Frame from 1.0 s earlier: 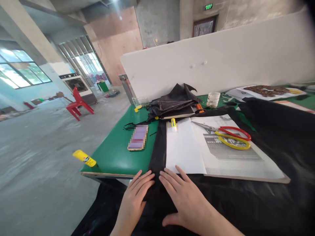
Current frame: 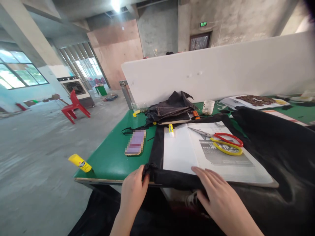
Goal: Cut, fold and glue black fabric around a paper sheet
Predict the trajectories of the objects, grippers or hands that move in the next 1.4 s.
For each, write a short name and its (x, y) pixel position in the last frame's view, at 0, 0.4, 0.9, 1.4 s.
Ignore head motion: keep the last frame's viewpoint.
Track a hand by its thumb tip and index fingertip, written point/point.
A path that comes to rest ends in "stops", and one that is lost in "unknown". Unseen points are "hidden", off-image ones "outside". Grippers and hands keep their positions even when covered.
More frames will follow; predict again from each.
black fabric sheet: (176, 179) (178, 166) (179, 171) (185, 201)
left hand: (145, 172)/(145, 166) (151, 163)/(148, 164) (150, 169)/(150, 167) (127, 211)/(129, 206)
right hand: (203, 186)/(192, 169) (207, 158)/(205, 152) (212, 166)/(207, 154) (246, 170)/(245, 158)

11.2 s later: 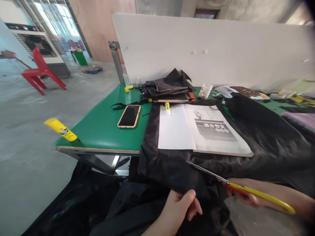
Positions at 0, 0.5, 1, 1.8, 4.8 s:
black fabric sheet: (180, 172) (180, 175) (179, 176) (178, 176) (174, 166)
scissors with red and yellow handles: hidden (227, 179) (225, 179) (216, 176) hidden
left hand: (193, 189)/(199, 213) (193, 191)/(199, 213) (197, 194)/(198, 217) (199, 202)/(200, 224) (144, 164)/(150, 161)

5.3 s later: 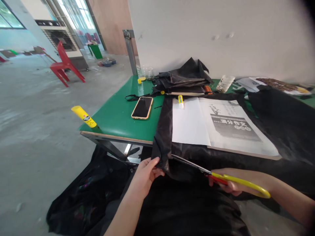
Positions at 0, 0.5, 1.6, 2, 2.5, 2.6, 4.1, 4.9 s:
scissors with red and yellow handles: (219, 177) (209, 173) (198, 168) (200, 168) (190, 166) (187, 166) (260, 167) (223, 143)
left hand: (161, 158)/(161, 164) (161, 158)/(161, 166) (161, 161)/(161, 167) (161, 162)/(162, 170) (160, 163)/(161, 172) (160, 163)/(160, 172) (162, 163)/(162, 155) (168, 156)/(170, 155)
right hand: (226, 187)/(213, 187) (218, 183)/(205, 183) (201, 177)/(204, 177) (200, 177)/(206, 176) (194, 180)/(192, 175) (191, 178)/(192, 174) (254, 179)/(254, 159) (222, 155)/(221, 135)

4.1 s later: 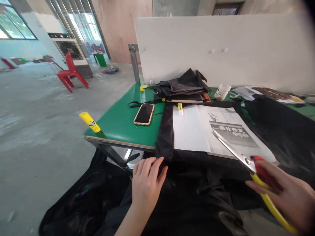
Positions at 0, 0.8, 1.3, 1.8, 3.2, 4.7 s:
scissors with red and yellow handles: (256, 172) (220, 149) (206, 142) (194, 141) (201, 140) (246, 137)
small black fabric scrap: hidden hidden hidden hidden (155, 188) (118, 173)
left hand: (163, 167)/(164, 160) (169, 160)/(171, 159) (168, 161)/(171, 160) (166, 159)/(169, 158) (159, 175)/(164, 174) (121, 171)/(122, 170)
right hand: (251, 184)/(251, 164) (220, 160)/(219, 140) (206, 153)/(206, 136) (195, 148)/(194, 136) (202, 142)/(204, 135) unknown

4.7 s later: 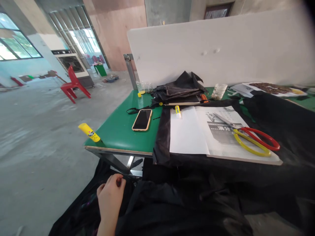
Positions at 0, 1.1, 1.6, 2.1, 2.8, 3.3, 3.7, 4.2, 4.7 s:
black fabric sheet: (187, 165) (187, 165) (187, 165) (187, 165) (187, 165) (178, 173) (178, 179) (178, 182) (176, 184)
yellow glue stick: (178, 111) (179, 109) (179, 107) (175, 127) (183, 139) (164, 143) (159, 154) (166, 161) (162, 159)
left hand: (122, 180)/(123, 178) (183, 110)/(176, 112) (182, 108)/(178, 116) (179, 133)/(177, 138) (143, 155)/(146, 164) (158, 157)/(159, 160) (156, 160)/(156, 162) (156, 159)/(152, 163) (155, 160)/(153, 164)

